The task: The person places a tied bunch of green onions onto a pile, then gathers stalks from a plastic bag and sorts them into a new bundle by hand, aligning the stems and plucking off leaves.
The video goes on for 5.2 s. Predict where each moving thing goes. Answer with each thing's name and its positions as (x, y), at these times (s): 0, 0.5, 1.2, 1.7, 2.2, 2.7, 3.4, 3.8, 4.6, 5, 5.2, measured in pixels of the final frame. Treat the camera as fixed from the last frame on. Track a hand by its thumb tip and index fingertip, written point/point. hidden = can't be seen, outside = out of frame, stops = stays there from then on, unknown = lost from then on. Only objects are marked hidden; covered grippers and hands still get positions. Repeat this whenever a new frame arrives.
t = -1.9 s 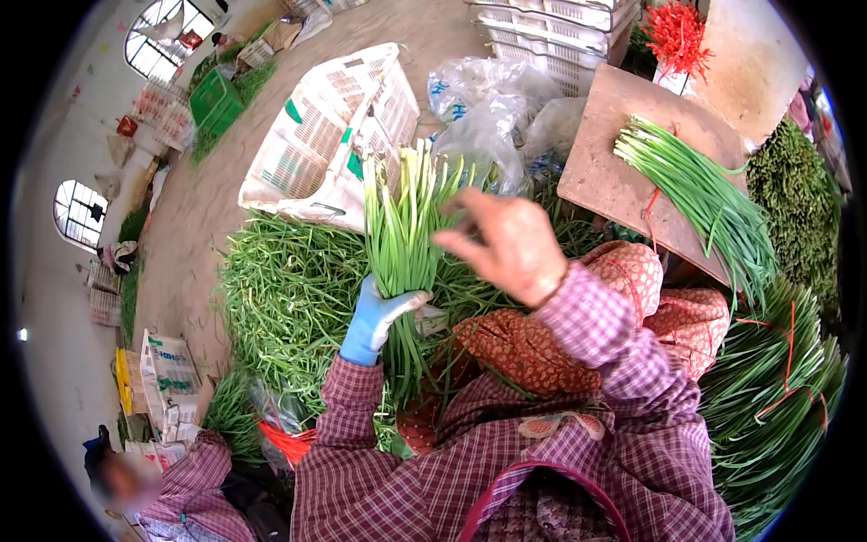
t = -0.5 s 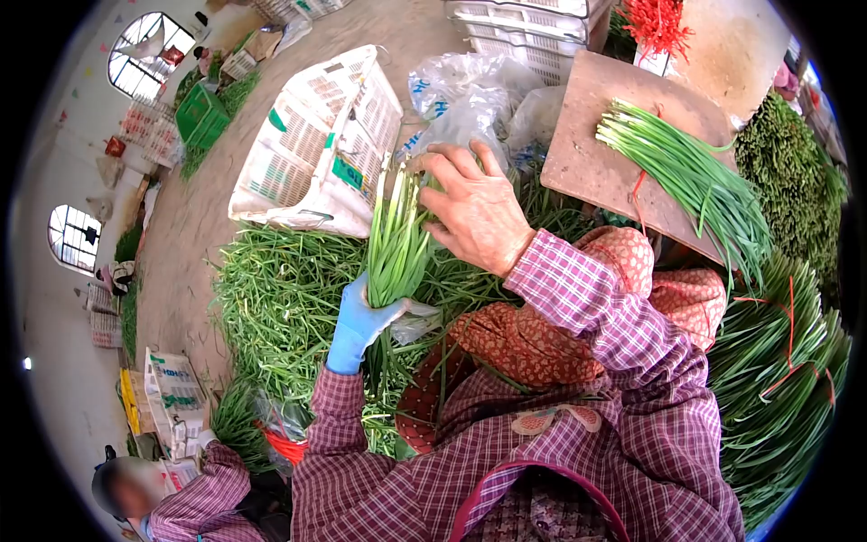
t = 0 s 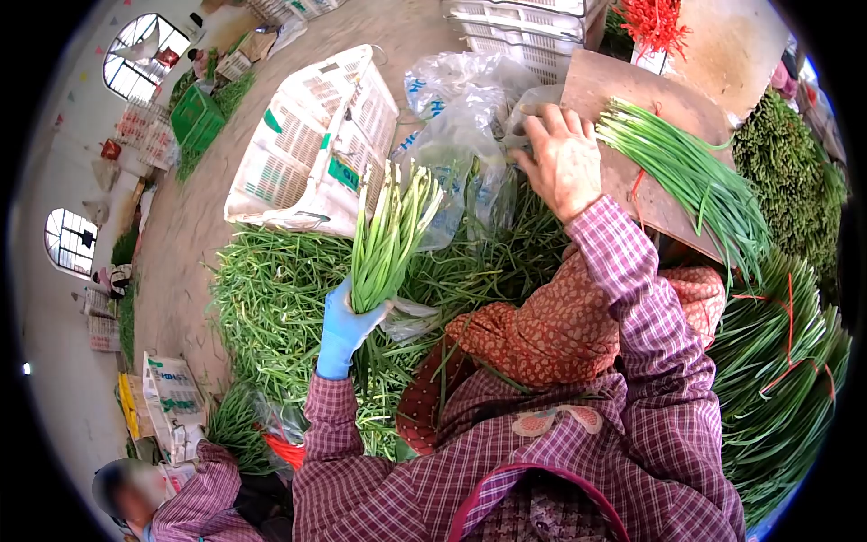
bunch of green onions: (382, 257) (391, 248) (342, 263) (367, 251) (386, 243) (398, 241) (340, 252) (370, 249) (394, 253) (378, 284) (334, 286)
left hand: (387, 305)/(380, 274) (387, 290)/(377, 260) (324, 293)/(326, 242) (340, 280)/(357, 225) (357, 267)/(375, 219) (373, 254)/(386, 208) (353, 281)/(362, 271) (381, 297)/(394, 271) (399, 293)/(417, 281) (371, 321)/(389, 303) (339, 320)/(358, 311)
right hand: (522, 143)/(530, 131) (454, 219)/(470, 199) (618, 155)/(623, 151) (439, 221)/(452, 198) (452, 217)/(469, 197) (448, 215)/(457, 204) (533, 212)/(545, 193) (405, 219)/(420, 180) (453, 199)/(459, 191) (557, 113)/(560, 109) (582, 143)/(584, 132)

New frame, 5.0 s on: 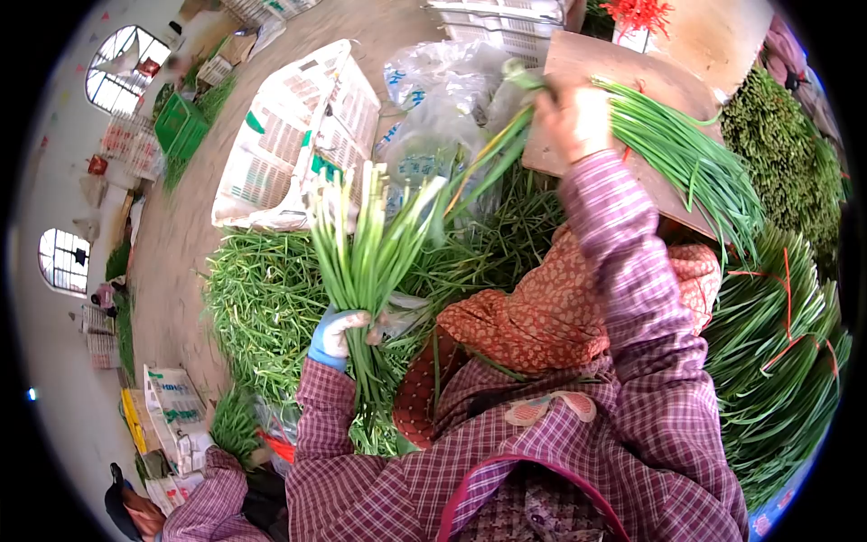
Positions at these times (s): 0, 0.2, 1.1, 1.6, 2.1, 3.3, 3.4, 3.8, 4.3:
bunch of green onions: (363, 278) (321, 283) (372, 269) (398, 215) (506, 182) (494, 279) (494, 288) (497, 241) (496, 279)
left hand: (359, 316)/(376, 296) (328, 317)/(346, 306) (375, 308)/(389, 295) (377, 240)/(382, 217) (390, 241)/(384, 195) (434, 199)/(446, 196) (416, 195)/(428, 201) (362, 245)/(434, 196) (455, 204)/(472, 169)
right hand: (535, 93)/(538, 89) (563, 122)/(565, 111) (415, 202)/(424, 184) (373, 264)/(408, 188) (485, 187)/(472, 183) (476, 289)/(463, 292) (476, 297)/(467, 301) (494, 270)/(463, 263) (511, 188)/(500, 124)

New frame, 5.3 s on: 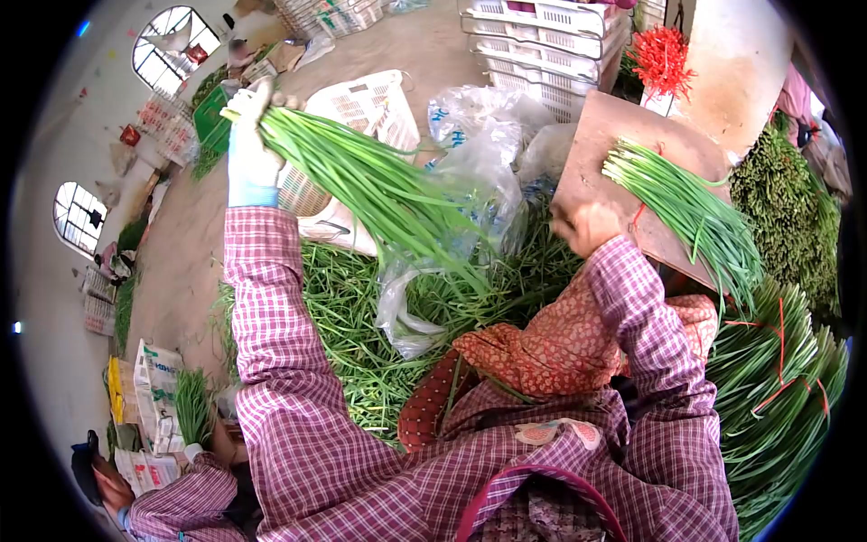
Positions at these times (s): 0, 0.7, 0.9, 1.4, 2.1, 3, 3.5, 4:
bunch of green onions: (359, 173) (396, 170) (398, 176) (405, 185) (435, 218) (428, 197) (428, 198) (428, 218)
left hand: (263, 85)/(269, 82) (297, 79)/(310, 76) (301, 85)/(311, 81) (346, 94)/(352, 81) (401, 119)/(407, 109) (351, 97)/(358, 94) (351, 101)/(363, 99) (372, 116)/(380, 110)
right hand: (552, 224)/(557, 213) (470, 214)/(473, 206) (477, 233)/(484, 224) (445, 187)/(458, 176) (505, 111)/(486, 135) (493, 246)/(497, 234) (484, 231)/(486, 211) (505, 202)/(502, 192)

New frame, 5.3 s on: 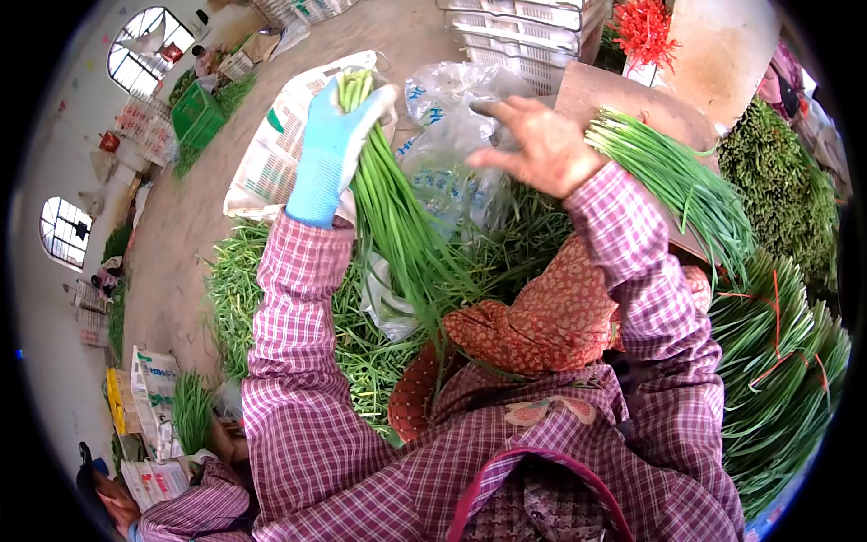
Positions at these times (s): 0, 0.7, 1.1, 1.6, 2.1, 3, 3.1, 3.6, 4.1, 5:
bunch of green onions: (393, 210) (523, 125) (713, 93) (652, 159) (681, 173) stops
bunch of green onions: hidden hidden hidden hidden hidden hidden hidden hidden (430, 210) (402, 224)
clear plastic bag with blue print: (450, 183) (450, 183) (450, 183) (450, 183) (428, 187) (422, 123) (420, 120) (432, 107) (438, 107) (415, 128)
left hand: (396, 93)/(383, 87) (553, 63)/(524, 25) (341, 6)/outside (376, 238)/(387, 239) (417, 222)/(429, 224) (379, 159)/(361, 150) (368, 152)/(355, 150) (432, 177)/(419, 168) (432, 183)/(409, 174) (395, 222)/(394, 210)
right hand: (477, 153)/(490, 107) (473, 142)/(505, 66) (699, 70)/(690, 43) (641, 167)/(657, 122) (454, 225)/(463, 220) (438, 79)/(459, 69) (441, 83)/(454, 67) (425, 58)/(434, 49) (427, 68)/(434, 53) (436, 118)/(442, 106)

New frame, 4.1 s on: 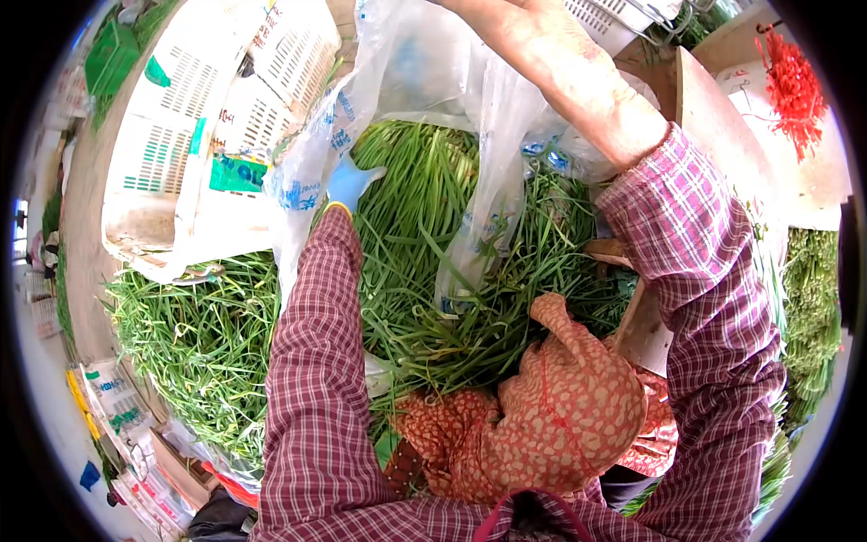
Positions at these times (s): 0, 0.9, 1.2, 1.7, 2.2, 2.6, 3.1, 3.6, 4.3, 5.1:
bunch of green onions: (379, 210) (337, 259) (341, 274) (341, 294) (409, 316) outside outside outside (497, 538) (367, 456)
clear plastic bag with blue print: (420, 88) (357, 116) (357, 116) (357, 116) (357, 116) (357, 116) (357, 116) (412, 270) outside outside
left hand: (384, 169)/(348, 147) (326, 264)/(323, 228) (324, 283)/(320, 246) (361, 315)/(341, 261) (434, 353)/(387, 287) (216, 439)/(182, 354) outside/(503, 538) outside/(495, 527) outside/(478, 474) (399, 493)/(372, 463)
right hand: outside (415, 136)/(430, 83) (384, 270)/(403, 199) (318, 317)/(346, 211) (394, 293)/(405, 263) unknown

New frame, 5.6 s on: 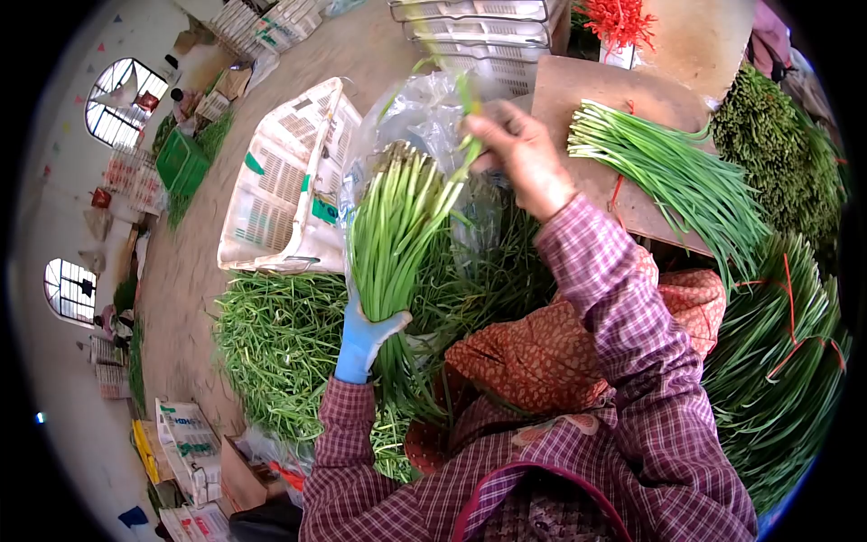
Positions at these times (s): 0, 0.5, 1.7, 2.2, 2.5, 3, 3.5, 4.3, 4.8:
bunch of green onions: (390, 264) (384, 268) (382, 281) (383, 280) (374, 289) (370, 288) (366, 290) (383, 282) (394, 286)
left hand: (407, 313)/(390, 283) (405, 312)/(389, 285) (394, 339)/(401, 318) (392, 344)/(400, 334) (379, 356)/(402, 332) (379, 359)/(405, 293) (373, 364)/(397, 296) (388, 356)/(411, 332) (392, 355)/(400, 323)
right hand: (458, 128)/(457, 117) (412, 251)/(406, 227) (515, 159)/(520, 151) (436, 201)/(446, 184) (500, 159)/(511, 155) (429, 211)/(428, 194) (401, 245)/(389, 222) (424, 245)/(436, 221) (526, 130)/(537, 128)

